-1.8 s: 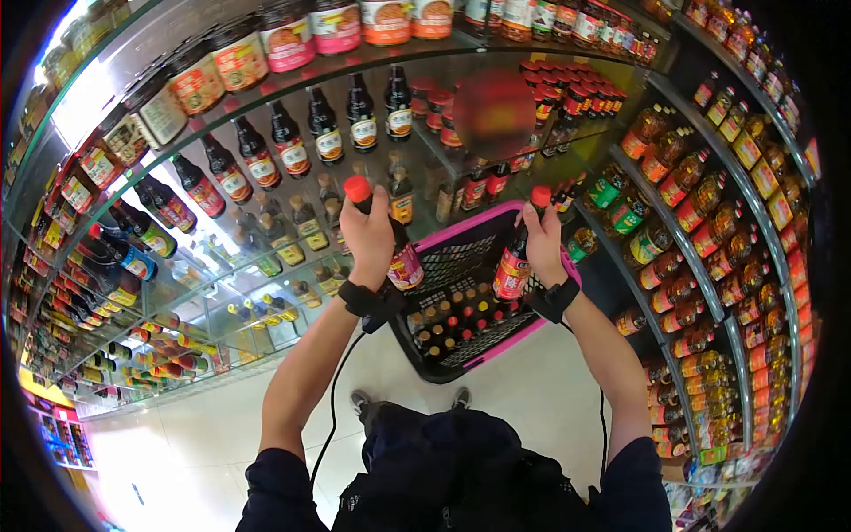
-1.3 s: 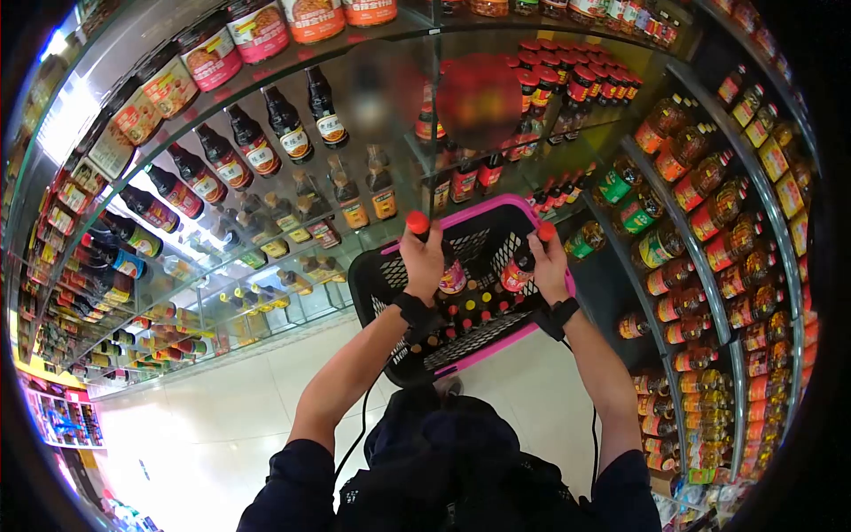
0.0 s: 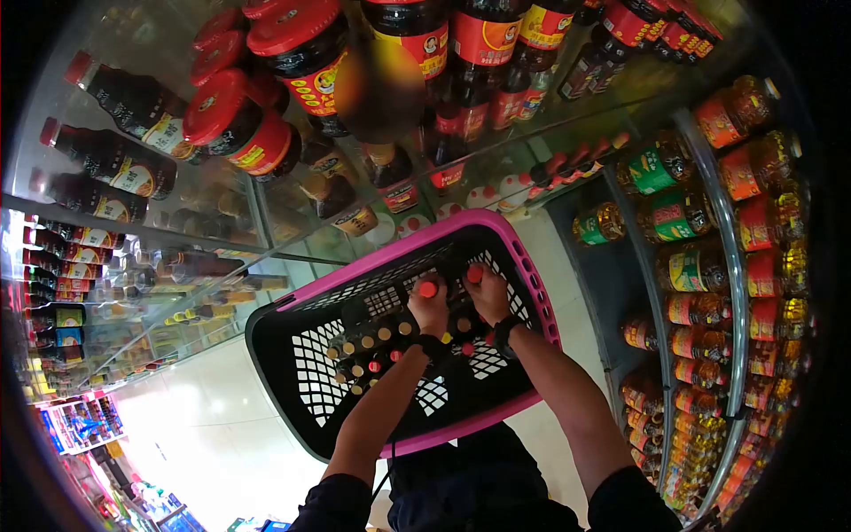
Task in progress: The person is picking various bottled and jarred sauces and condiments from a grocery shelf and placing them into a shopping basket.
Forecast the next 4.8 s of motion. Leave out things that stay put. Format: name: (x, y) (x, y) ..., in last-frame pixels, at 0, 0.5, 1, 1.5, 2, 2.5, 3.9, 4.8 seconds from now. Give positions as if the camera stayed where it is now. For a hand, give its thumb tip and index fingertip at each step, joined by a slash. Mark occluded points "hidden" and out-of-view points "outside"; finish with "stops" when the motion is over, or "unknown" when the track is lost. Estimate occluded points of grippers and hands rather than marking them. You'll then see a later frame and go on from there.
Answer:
dark sauce bottle with purple label: (431, 299) (443, 292) (451, 298) (443, 301) (442, 304) (438, 337) hidden hidden
dark sauce bottle with red label: (472, 286) (468, 288) (471, 293) (466, 294) (465, 297) (463, 328) hidden hidden
left hand: (442, 279)/(437, 277) (453, 282)/(451, 278) (458, 295)/(456, 287) (452, 305)/(449, 291) (449, 304)/(443, 286) (345, 370)/(354, 366) (231, 468)/(234, 463) (154, 457)/(155, 452)
right hand: (466, 276)/(473, 264) (467, 280)/(466, 269) (474, 286)/(469, 277) (460, 286)/(462, 283) (468, 297)/(468, 289) (487, 317)/(484, 314) (338, 451)/(344, 437) (168, 464)/(161, 460)

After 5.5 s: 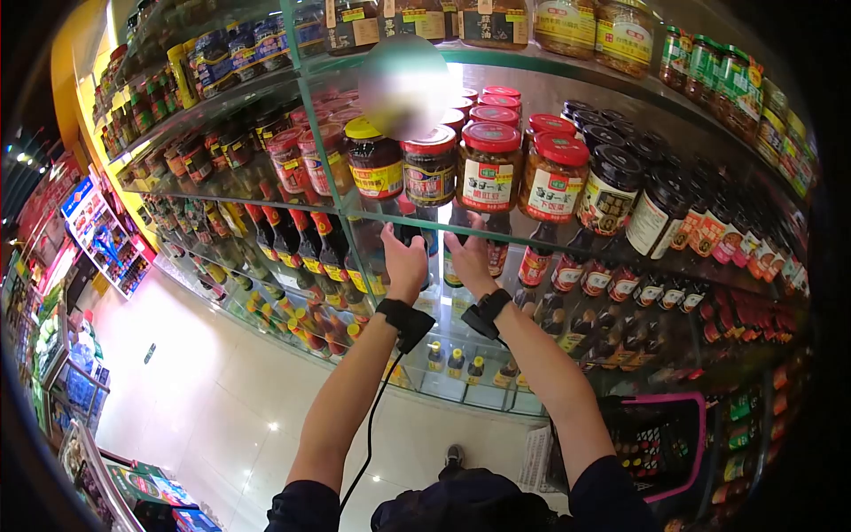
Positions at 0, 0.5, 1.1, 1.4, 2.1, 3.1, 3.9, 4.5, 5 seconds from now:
dark sauce bottle with blue label: (411, 255) (412, 253) (430, 295) (447, 337) (612, 415) (661, 410) (652, 405) (638, 413) (635, 415)
dark sauce bottle with green label: (455, 255) (455, 255) (474, 296) (491, 354) (631, 430) (687, 418) (658, 412) (649, 415) (642, 419)
left hand: (413, 233)/(390, 221) (423, 211)/(406, 207) (430, 246)/(422, 247) (451, 298)/(446, 301) (656, 388)/(648, 390) (689, 386)/(685, 387) (675, 390)/(672, 389) (659, 399)/(657, 396) (654, 402)/(652, 398)
right hand: (450, 229)/(470, 210) (445, 210)/(454, 205) (484, 241)/(489, 243) (509, 306)/(513, 307) (679, 399)/(671, 403) (710, 399)/(712, 397) (675, 395)/(679, 391) (665, 398)/(668, 394) (659, 403)/(662, 400)

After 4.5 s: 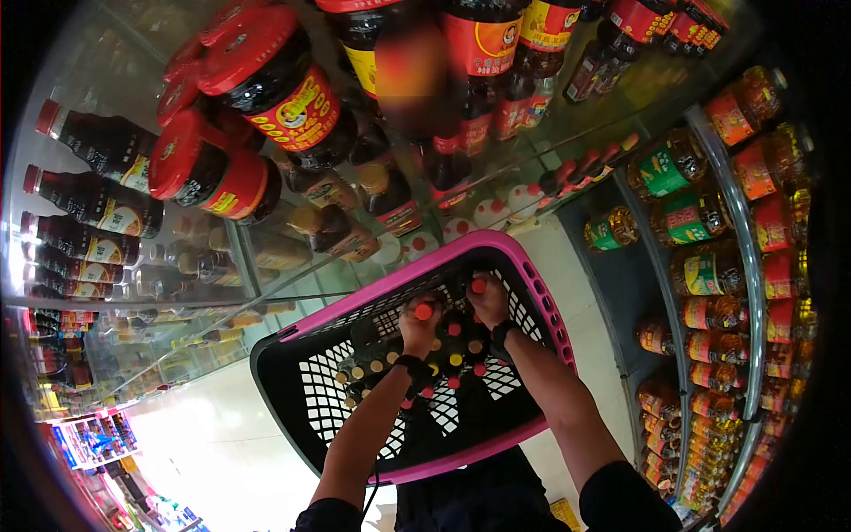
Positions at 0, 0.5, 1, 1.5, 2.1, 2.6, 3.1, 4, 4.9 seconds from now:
dark sauce bottle with blue label: (425, 322) (435, 314) (440, 313) (447, 307) (451, 316) (451, 316) (451, 316) hidden hidden
left hand: (438, 304)/(432, 298) (448, 297)/(442, 289) (454, 302)/(448, 289) (457, 302)/(449, 284) (438, 322)/(430, 303) (294, 425)/(305, 418) (248, 465)/(255, 455) (262, 509)/(268, 499) (229, 527)/(230, 523)
right hand: (468, 285)/(475, 273) (469, 288)/(476, 276) (464, 291)/(471, 273) (468, 295)/(477, 267) (473, 309)/(484, 286) (484, 426)/(499, 410) (406, 484)/(432, 466) (337, 508)/(350, 483) (225, 510)/(217, 491)

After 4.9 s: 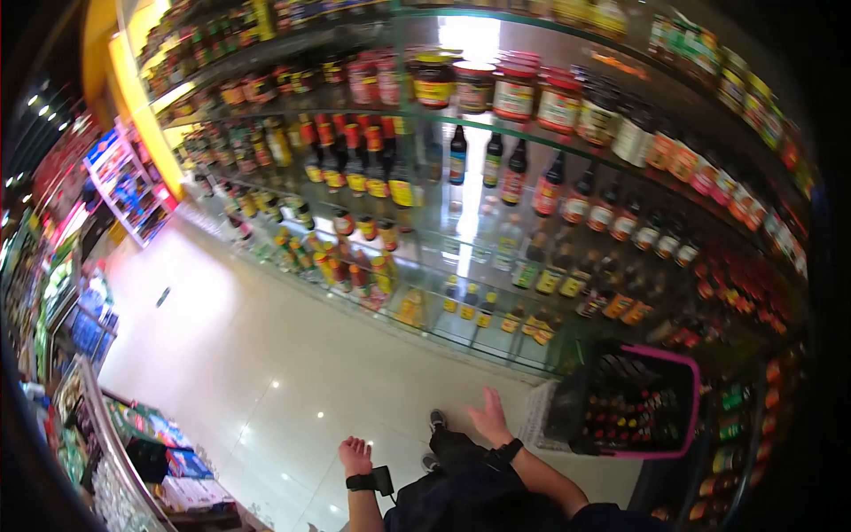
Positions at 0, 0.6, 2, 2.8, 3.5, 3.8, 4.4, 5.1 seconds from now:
dark bottle with yellow label and red neck: (312, 158) (312, 158) (312, 154) (304, 169) (332, 231) (385, 303) (541, 408) (617, 376)
dark bottle with yellow label and red neck: (334, 162) (334, 162) (335, 160) (329, 179) (369, 275) (421, 362) (532, 484) (662, 421)
left hand: (347, 437)/(351, 434) (281, 336)/(288, 335) (279, 117)/(283, 112) (284, 126)/(285, 128) (308, 183)/(304, 187) (376, 266)/(372, 271) (586, 390)/(581, 391) (661, 341)/(656, 342)
right hand: (466, 407)/(483, 385) (390, 318)/(404, 304) (295, 110)/(303, 106) (287, 121)/(296, 125) (332, 213)/(342, 218) (406, 324)/(416, 330) (581, 473)/(578, 474) (694, 387)/(695, 389)

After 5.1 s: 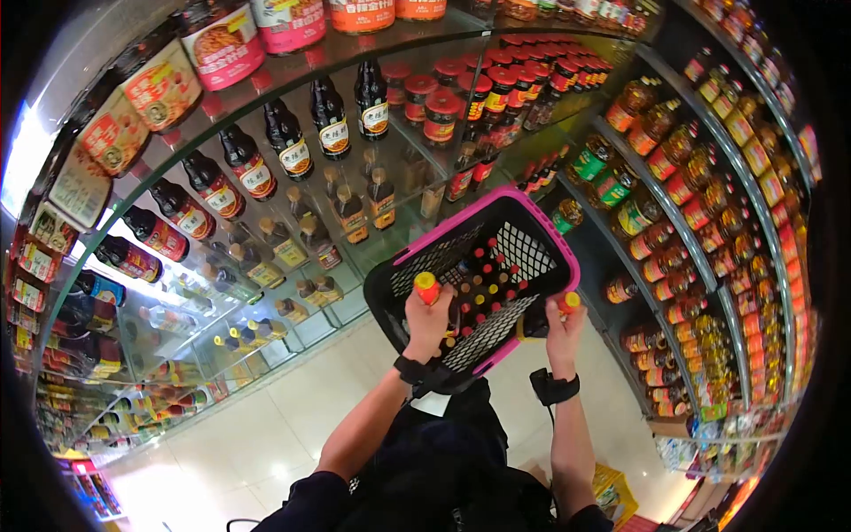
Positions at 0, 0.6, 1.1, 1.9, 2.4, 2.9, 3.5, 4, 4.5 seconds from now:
dark bottle with yellow label and red neck: (441, 314) (448, 274) (432, 282) (419, 280) (417, 282) (430, 280) (435, 259) (444, 266) (439, 279)
dark bottle with yellow label and red neck: (543, 318) (483, 242) (463, 252) (452, 266) (457, 268) hidden hidden hidden hidden
left hand: (447, 284)/(441, 290) (451, 236)/(447, 240) (438, 241)/(434, 245) (425, 245)/(421, 247) (425, 246)/(421, 248) (447, 244)/(442, 248) (456, 249)/(431, 244) (437, 291)/(428, 289) (436, 297)/(431, 293)
right hand: (551, 301)/(555, 298) (489, 220)/(490, 215) (466, 231)/(466, 224) (455, 247)/(453, 240) (461, 247)/(458, 243) (457, 230)/(466, 232) (461, 229)/(464, 227) (446, 254)/(446, 248) (443, 258)/(444, 259)

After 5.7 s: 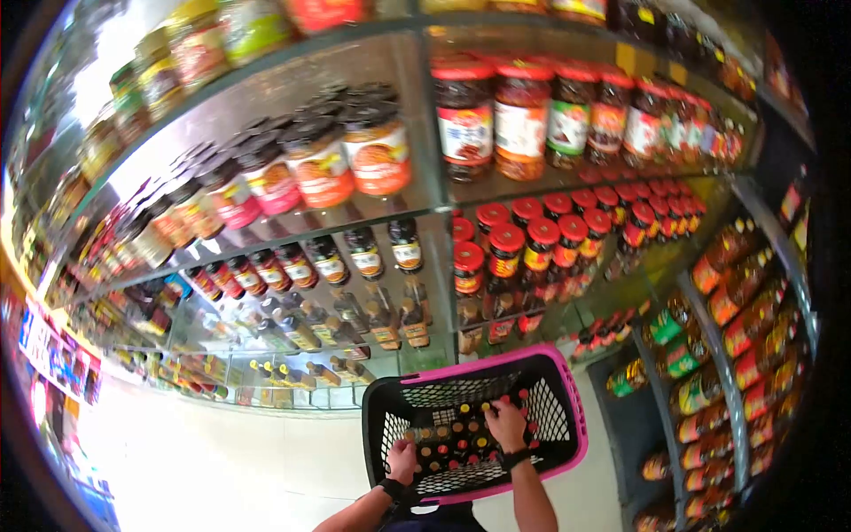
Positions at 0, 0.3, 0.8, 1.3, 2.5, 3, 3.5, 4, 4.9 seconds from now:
left hand: (411, 440)/(412, 440) (417, 452)/(419, 451) (357, 484)/(363, 483) (286, 494)/(292, 496) (112, 436)/(112, 440) (90, 405)/(91, 408) (77, 347)/(80, 346) (69, 295)/(64, 288) (70, 295)/(69, 289)
right hand: (487, 409)/(494, 403) (487, 464)/(496, 457) outside outside (136, 442)/(140, 441) (105, 388)/(106, 387) (100, 360)/(101, 359) (103, 360)/(103, 358) (83, 307)/(85, 299)

